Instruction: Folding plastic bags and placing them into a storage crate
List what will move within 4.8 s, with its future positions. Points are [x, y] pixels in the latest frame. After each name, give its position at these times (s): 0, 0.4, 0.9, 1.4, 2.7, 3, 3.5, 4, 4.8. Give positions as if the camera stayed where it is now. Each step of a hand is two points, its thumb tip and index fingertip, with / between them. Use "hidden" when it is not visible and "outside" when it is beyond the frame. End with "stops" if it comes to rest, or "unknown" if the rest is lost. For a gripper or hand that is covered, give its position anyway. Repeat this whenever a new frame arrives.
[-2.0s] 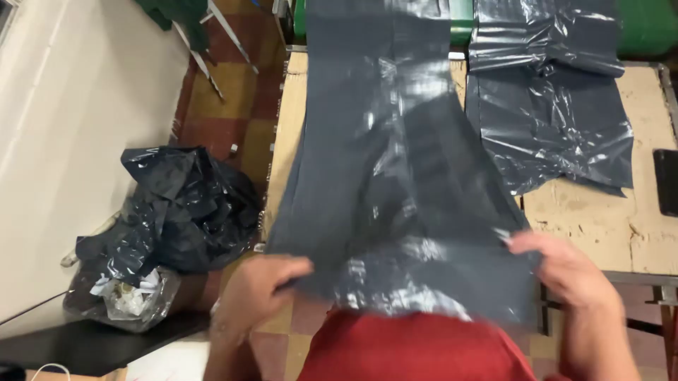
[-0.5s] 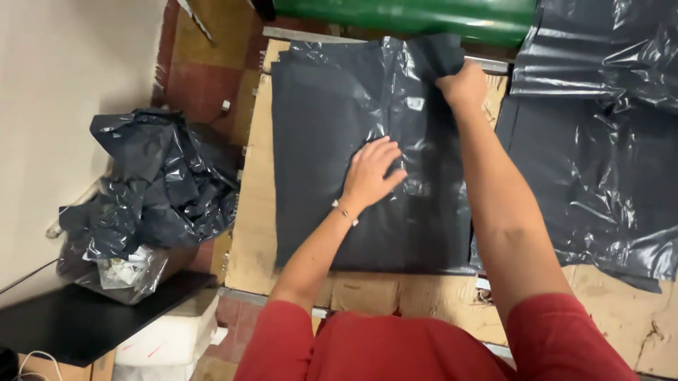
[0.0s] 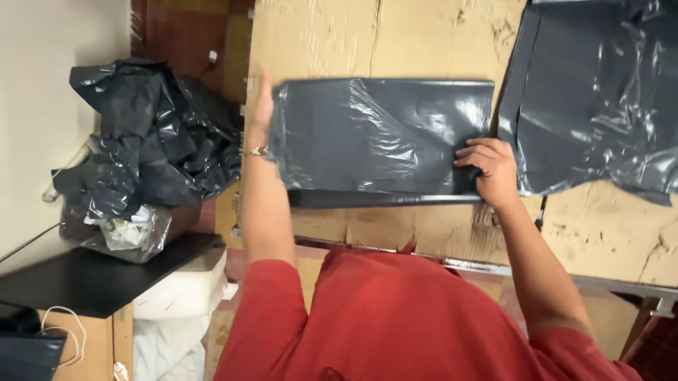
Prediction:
dark grey plastic bag bundle: [383, 141] [388, 146] [393, 152] [422, 180] [365, 175] stops
dark grey plastic bag bundle: [599, 85] [599, 85] [599, 85] [599, 85] [668, 81] outside [618, 180] [624, 190] outside
left hand: [284, 64]/[277, 63] [341, 110]/[304, 82] [347, 226]/[340, 179] [357, 137]/[366, 170] [520, 121]/[502, 129] [512, 150]/[503, 139] [538, 256]/[565, 234] [541, 239]/[542, 241] [509, 311]/[525, 300]
right hand: [460, 157]/[455, 167] [483, 165]/[472, 162] [438, 140]/[458, 111] [418, 228]/[409, 231] outside outside [647, 217]/[641, 213] [657, 233]/[652, 232] outside

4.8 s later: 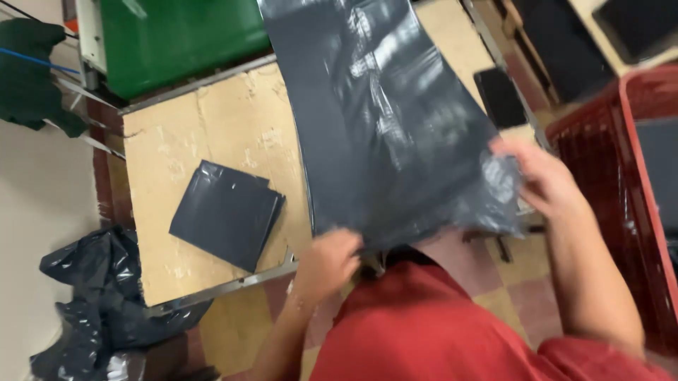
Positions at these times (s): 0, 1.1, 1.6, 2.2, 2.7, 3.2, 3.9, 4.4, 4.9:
dark grey plastic bag bundle: [387, 116] [366, 113] [369, 108] [374, 140] [374, 139] [372, 144] [414, 151] [386, 148] [239, 207]
left hand: [359, 259]/[360, 241] [292, 100]/[285, 106] [369, 101]/[363, 92] [281, 126]/[302, 125] [347, 208]/[342, 181] [349, 195]/[346, 197] [371, 139]/[361, 148] [349, 167]/[334, 162] [206, 200]/[187, 200]
right hand: [512, 161]/[508, 156] [397, 45]/[414, 38] [394, 44]/[408, 33] [443, 125]/[435, 123] [461, 147]/[447, 137] [371, 199]/[361, 173] [446, 176]/[429, 185] [390, 161]/[389, 143] [268, 222]/[273, 219]

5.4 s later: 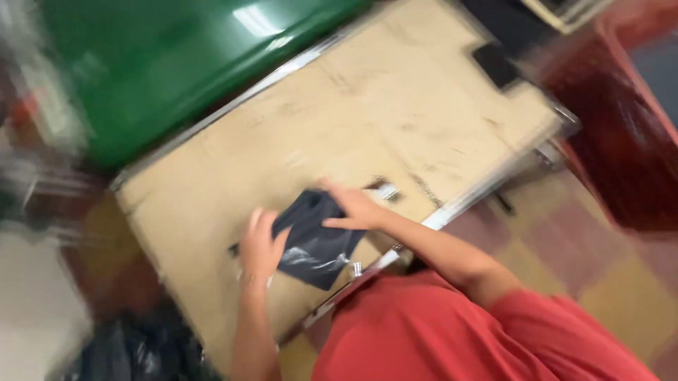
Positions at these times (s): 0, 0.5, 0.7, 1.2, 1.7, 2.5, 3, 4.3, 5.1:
dark grey plastic bag bundle: [305, 243] outside hidden hidden hidden hidden hidden hidden hidden
dark grey plastic bag bundle: [307, 237] outside outside hidden hidden hidden hidden hidden hidden
dark grey plastic bag bundle: hidden hidden hidden [158, 63] [208, 145] [230, 210] [241, 185] [255, 200] [279, 228]
dark grey plastic bag bundle: hidden hidden hidden outside [352, 58] stops
left hand: [289, 229]/[276, 214] [324, 165]/[318, 162] [279, 158]/[292, 154] [188, 137]/[207, 138] [280, 255]/[246, 250] [186, 221]/[151, 199] [238, 287]/[233, 294] [276, 197]/[257, 187] [198, 252]/[186, 256]
right hand: [321, 226]/[320, 182] outside outside [356, 38]/[337, 54] [422, 148]/[405, 147] [313, 170]/[315, 166] [330, 184]/[337, 173] [246, 126]/[237, 100] [342, 184]/[334, 190]

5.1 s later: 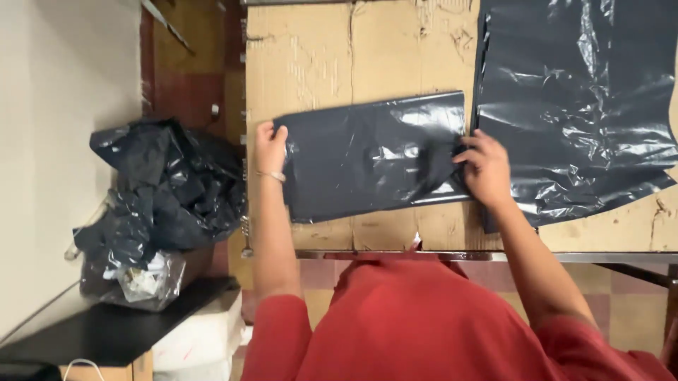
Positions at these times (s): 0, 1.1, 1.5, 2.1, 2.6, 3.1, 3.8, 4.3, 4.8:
dark grey plastic bag bundle: [373, 157] [382, 197] [355, 185] [362, 193] stops
dark grey plastic bag bundle: [577, 95] [577, 95] [577, 95] [637, 57] outside outside [584, 137] [637, 119] outside
left hand: [288, 126]/[274, 121] [353, 198]/[354, 204] [307, 170]/[298, 166] [506, 178]/[503, 148] [448, 193]/[466, 158] [484, 153]/[491, 136] [464, 200]/[468, 198] [481, 187]/[515, 166] outside
right hand: [468, 161]/[457, 162] [389, 244]/[385, 246] [486, 214]/[474, 214] [663, 149]/outside outside outside [638, 169]/[655, 148] outside outside

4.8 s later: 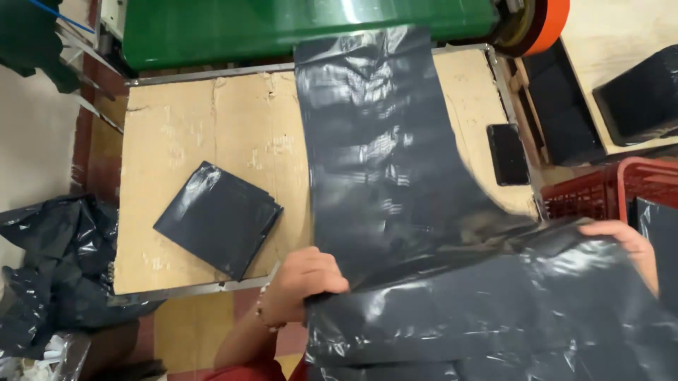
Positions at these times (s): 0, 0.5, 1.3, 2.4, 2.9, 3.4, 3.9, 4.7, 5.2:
dark grey plastic bag bundle: [413, 222] [383, 126] [376, 104] [377, 108] [374, 103] [378, 146] [382, 148] [403, 174] [423, 177]
left hand: [342, 302]/[351, 293] [313, 120]/[303, 123] [391, 130]/[381, 108] [381, 127]/[381, 117] [340, 119]/[343, 113] [296, 170]/[297, 168] [307, 179]/[313, 171] [382, 247]/[379, 242] [373, 157]/[372, 174]
right hand: [588, 265]/[586, 228] [429, 106]/[433, 101] [414, 93]/[435, 77] [400, 75]/[417, 77] [415, 72]/[419, 59] [454, 148]/[441, 141] [457, 152]/[451, 144] [395, 245]/[386, 214] [447, 225]/[439, 233]

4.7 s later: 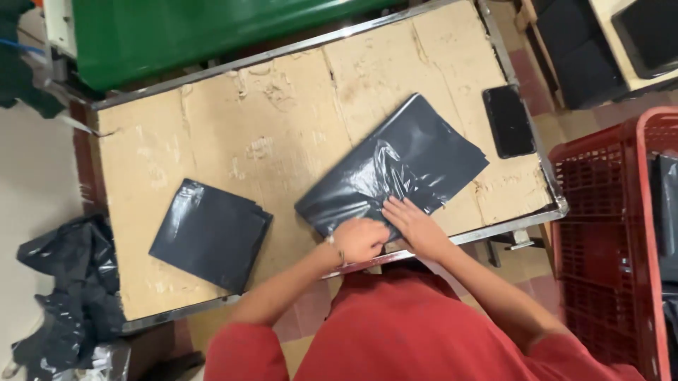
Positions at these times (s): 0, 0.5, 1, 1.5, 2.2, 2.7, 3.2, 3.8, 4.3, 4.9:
dark grey plastic bag bundle: [210, 235] [210, 235] [210, 235] [210, 235] [210, 246] [432, 279] outside [675, 352] hidden hidden
dark grey plastic bag bundle: [394, 171] [421, 168] [435, 164] [234, 212] [211, 241] [444, 281] outside outside outside hidden
left hand: [383, 248]/[379, 243] [365, 147]/[367, 163] [400, 147]/[395, 144] [185, 210]/[166, 208] [201, 224]/[193, 209] [422, 255]/[414, 190] [675, 299]/[677, 286] [620, 370]/[606, 341] [599, 365]/[594, 345] [298, 296]/[296, 297]
right hand: [397, 241]/[383, 212] [452, 209]/[445, 218] [459, 215]/[459, 202] [293, 236]/[290, 223] [237, 254]/[266, 204] [478, 294]/[483, 295] outside outside outside [350, 236]/[345, 233]

